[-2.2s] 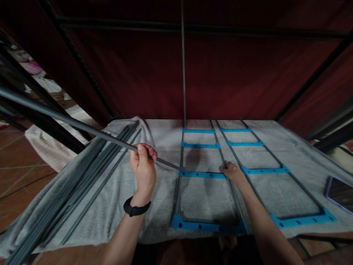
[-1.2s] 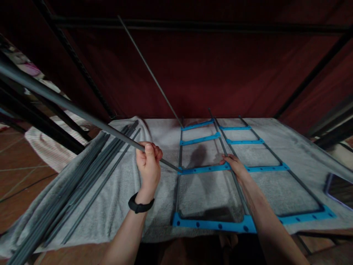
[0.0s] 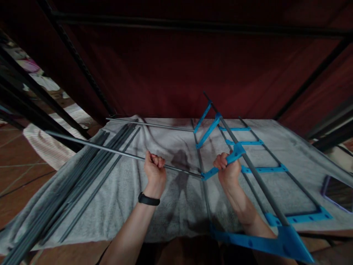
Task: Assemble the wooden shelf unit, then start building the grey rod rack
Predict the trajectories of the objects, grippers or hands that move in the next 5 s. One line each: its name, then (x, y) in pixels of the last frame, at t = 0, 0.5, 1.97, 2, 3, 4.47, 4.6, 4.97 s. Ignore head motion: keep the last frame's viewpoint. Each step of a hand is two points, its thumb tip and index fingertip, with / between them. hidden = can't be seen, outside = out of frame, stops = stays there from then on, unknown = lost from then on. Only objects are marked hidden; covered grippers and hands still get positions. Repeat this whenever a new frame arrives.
ladder-like rack side frame with blue brackets: (222, 163) (227, 165) (249, 163) (250, 163) (245, 163) hidden hidden (247, 165)
grey metal rod: (131, 156) (136, 161) (165, 168) (166, 169) (177, 174) (169, 173) stops
grey metal rod: (151, 125) (154, 119) (176, 129) (176, 129) (179, 132) (175, 131) stops
left hand: (148, 150)/(152, 158) (148, 154)/(155, 163) (181, 167)/(182, 169) (181, 167)/(183, 169) (182, 169)/(192, 177) (192, 175)/(193, 177) stops
right hand: (230, 149)/(227, 165) (236, 152)/(233, 168) (253, 155)/(251, 169) (254, 155)/(253, 170) (246, 154)/(246, 168) unknown

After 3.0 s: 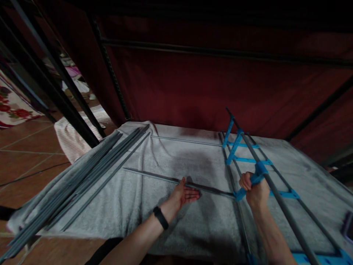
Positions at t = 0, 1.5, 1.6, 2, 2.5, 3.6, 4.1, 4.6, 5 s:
ladder-like rack side frame with blue brackets: (280, 194) (280, 194) (280, 194) (280, 194) (315, 197) hidden hidden hidden (156, 170)
grey metal rod: (179, 182) (172, 180) stops
left hand: (184, 178)/(194, 188) (194, 186)/(194, 187) (194, 186)/(193, 188) (193, 187)/(193, 186) (186, 185)/(190, 181) (175, 180)/(180, 177) (156, 179)/(163, 174) (134, 179)/(141, 171) (142, 187)/(150, 179)

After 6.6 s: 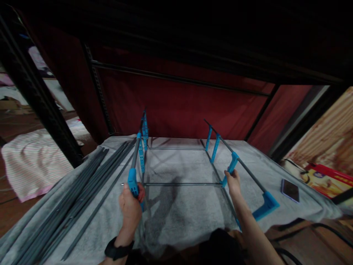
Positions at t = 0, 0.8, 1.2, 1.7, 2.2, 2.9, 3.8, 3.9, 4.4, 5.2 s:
ladder-like rack side frame with blue brackets: (230, 169) (247, 170) (236, 173) stops
ladder-like rack side frame with blue brackets: (141, 156) (143, 157) (137, 157) (134, 158) (138, 157) (131, 169) (134, 173) (132, 173) (128, 176) (125, 174)
grey metal rod: (172, 184) (190, 185) (190, 186) (190, 186) (190, 184) (195, 183) (199, 184) stops
grey metal rod: (175, 149) (185, 149) (188, 152) stops
left hand: (127, 183)/(140, 197) (129, 182)/(142, 195) (113, 185)/(126, 197) (108, 188)/(121, 200) (113, 186)/(122, 199) (94, 221)/(108, 231) (99, 222)/(119, 230) (106, 213)/(120, 223) (142, 187)/(136, 177) (141, 183)/(137, 178)
right hand: (226, 170)/(228, 169) (241, 170)/(243, 171) unknown

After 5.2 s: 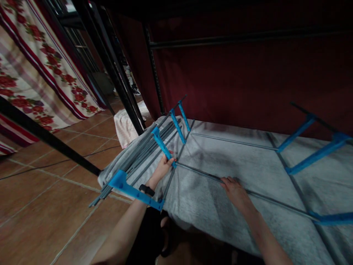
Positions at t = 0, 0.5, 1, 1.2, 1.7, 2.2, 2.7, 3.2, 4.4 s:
ladder-like rack side frame with blue brackets: (164, 148) (168, 147) (171, 149) (175, 153) (173, 156) (170, 154) (172, 155) (171, 155) (174, 157)
grey metal rod: (236, 187) (235, 188) (238, 190) (239, 191) (243, 193) (242, 194) (244, 194) (242, 193) (254, 203)
left hand: (175, 159)/(173, 154) (179, 161)/(178, 157) (181, 162)/(180, 167) (184, 166)/(182, 170) (181, 163)/(182, 170) (180, 161)/(181, 169) (182, 162)/(181, 169) (185, 172)/(180, 164) (165, 224)/(160, 210)
right hand: (222, 184)/(220, 182) (219, 185)/(217, 182) (213, 184)/(212, 183) (210, 186)/(210, 187) (207, 186)/(208, 188) (206, 186)/(207, 186) (206, 186)/(208, 188) (211, 188)/(211, 182) (218, 188)/(213, 187)

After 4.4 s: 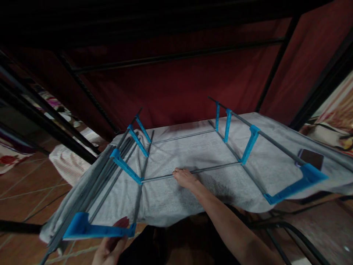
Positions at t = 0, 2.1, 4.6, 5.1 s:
ladder-like rack side frame with blue brackets: (126, 168) hidden (133, 153) (132, 152)
right hand: (177, 176)/(174, 178) (174, 141)/(172, 140) (170, 142)/(171, 143) (168, 142)/(170, 144)

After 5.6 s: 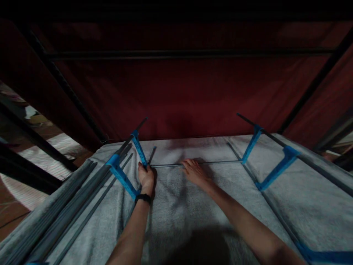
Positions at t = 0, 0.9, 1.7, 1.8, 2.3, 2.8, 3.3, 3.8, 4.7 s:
ladder-like rack side frame with blue brackets: (278, 173) (320, 224) (329, 221) (342, 224) (327, 220) (334, 225) (321, 225) (324, 228) (316, 223)
ladder-like rack side frame with blue brackets: (122, 180) outside outside outside outside outside outside outside outside
grey metal rod: hidden outside (211, 259) (210, 260) (207, 261) (205, 258) (202, 259) (199, 261) outside
left hand: (150, 166)/(146, 163) outside/(244, 260) outside/(265, 259) outside/(265, 258) outside/(264, 256) outside/(262, 257) outside/(260, 258) outside/(259, 259) outside
right hand: (185, 170)/(182, 166) outside/(333, 263) (323, 256)/(312, 251) (324, 255)/(314, 251) (316, 253)/(310, 249) (319, 258)/(310, 253) outside/(308, 256) outside/(305, 259) (305, 260)/(295, 249)

